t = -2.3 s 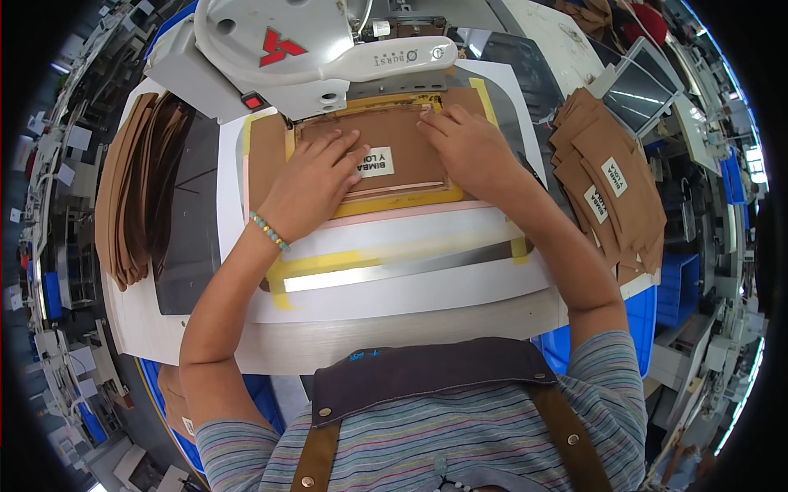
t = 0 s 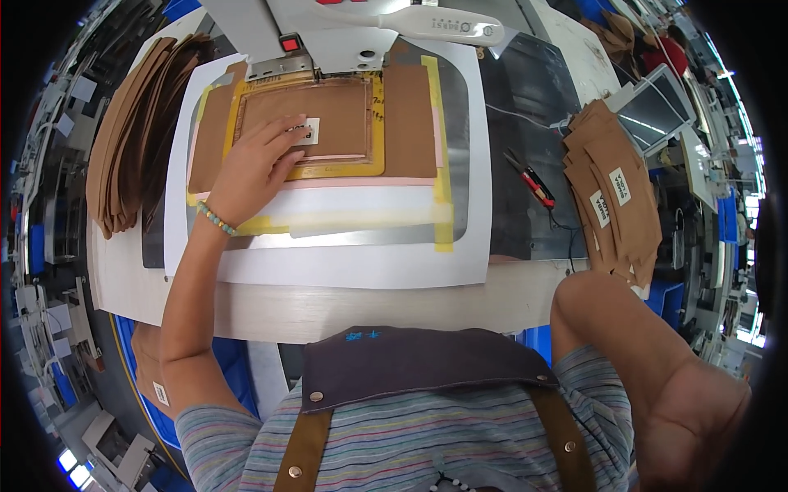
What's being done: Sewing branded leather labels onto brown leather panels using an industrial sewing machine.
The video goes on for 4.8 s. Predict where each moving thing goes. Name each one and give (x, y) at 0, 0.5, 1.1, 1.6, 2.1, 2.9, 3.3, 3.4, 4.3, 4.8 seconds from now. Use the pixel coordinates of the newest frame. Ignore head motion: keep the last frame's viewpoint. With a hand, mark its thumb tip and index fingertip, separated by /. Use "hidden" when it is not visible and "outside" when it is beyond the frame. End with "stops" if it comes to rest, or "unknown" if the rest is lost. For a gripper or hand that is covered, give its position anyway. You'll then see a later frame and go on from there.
brown panel with labelled pocket: (313, 125) (314, 123) (312, 122) (304, 123) (306, 119) (304, 107) (307, 88) (304, 85) (319, 84) (316, 80)
left hand: (295, 155)/(305, 133) (302, 156)/(315, 131) (307, 158)/(317, 135) (331, 180)/(345, 143) (329, 180)/(348, 145) (326, 170)/(349, 140) (334, 142)/(348, 117) (335, 135)/(348, 111) (243, 95)/(249, 76) (228, 92)/(226, 70)

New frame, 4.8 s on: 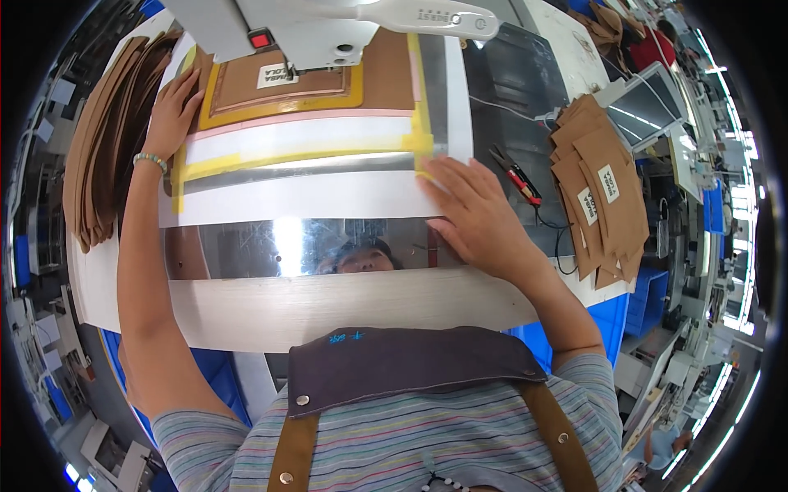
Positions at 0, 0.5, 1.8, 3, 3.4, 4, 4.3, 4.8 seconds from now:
brown panel with labelled pocket: (289, 76) (358, 74) (118, 227) (146, 382) stops
left hand: (199, 93)/(198, 70) (266, 79)/(253, 56) (56, 304)/(42, 292) (180, 343)/(166, 333) (183, 345)/(166, 333) (164, 395)/(166, 393) (159, 248)/(160, 226) (331, 159)/(314, 106)
right hand: (431, 223)/(422, 183) (391, 156)/(389, 130) (458, 206)/(454, 194) (461, 203)/(466, 197) (469, 197)/(467, 188) (467, 192)/(463, 186) (454, 60)/(452, 60) (360, 84)/(360, 80)

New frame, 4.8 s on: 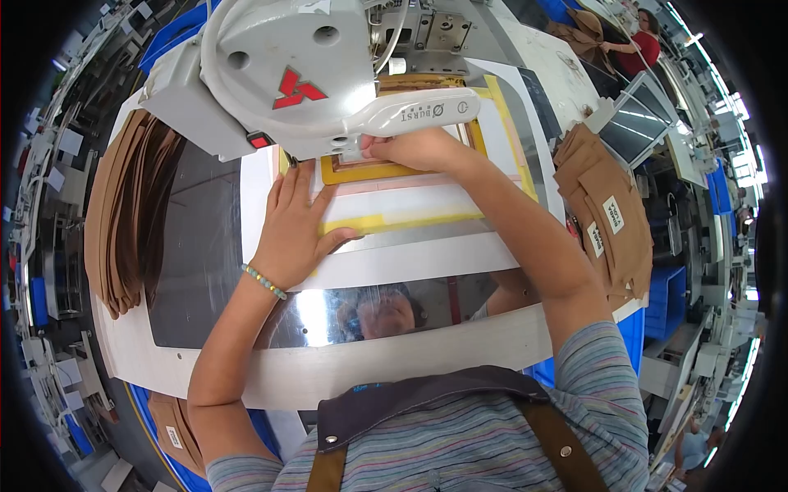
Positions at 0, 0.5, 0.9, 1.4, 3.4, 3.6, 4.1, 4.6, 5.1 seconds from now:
plain brown leather panel: (108, 203) (108, 203) (108, 203) (108, 203) (215, 222) (223, 217) (369, 161) (422, 140) (409, 142)
left hand: (351, 230)/(328, 178) (353, 221)/(328, 174) (346, 219)/(326, 173) (345, 217)/(326, 175) (207, 301)/(202, 286) (178, 318)/(176, 307) (259, 221)/(274, 196) (290, 221)/(295, 185) (290, 223)/(291, 184)
right hand: (368, 153)/(368, 148) (440, 122)/(434, 116) (460, 147)/(456, 148) (448, 106)/(448, 106) (328, 241)/(313, 233) (325, 231)/(315, 229) (490, 191)/(488, 188) (500, 199)/(511, 171) (506, 192)/(509, 172)

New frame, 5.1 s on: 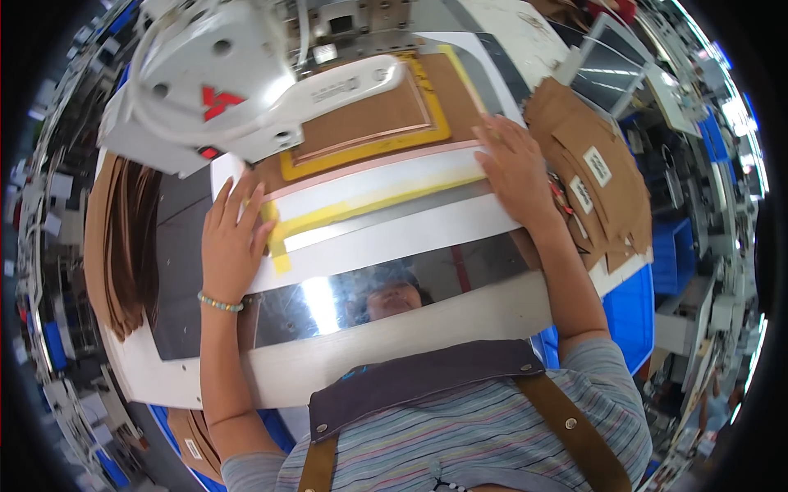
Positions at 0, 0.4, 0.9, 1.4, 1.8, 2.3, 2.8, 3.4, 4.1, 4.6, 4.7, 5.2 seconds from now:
plain brown leather panel: (363, 123) (353, 132) (377, 121) (387, 117) stops
brown pocket piece with white label: (603, 164) (603, 164) (603, 164) (602, 167) (599, 161) (372, 108) (365, 113) (370, 113) (354, 109) (371, 110) (368, 110) (367, 148)
left hand: (266, 223)/(260, 185) (275, 230)/(262, 189) (261, 228)/(258, 194) (261, 226)/(260, 191) (239, 234)/(238, 199) (272, 169)/(264, 155) (288, 156)/(298, 136) (285, 140)/(289, 119) (255, 125)/(262, 106) (263, 146)/(267, 126) (256, 147)/(265, 126) (255, 177)/(257, 167)

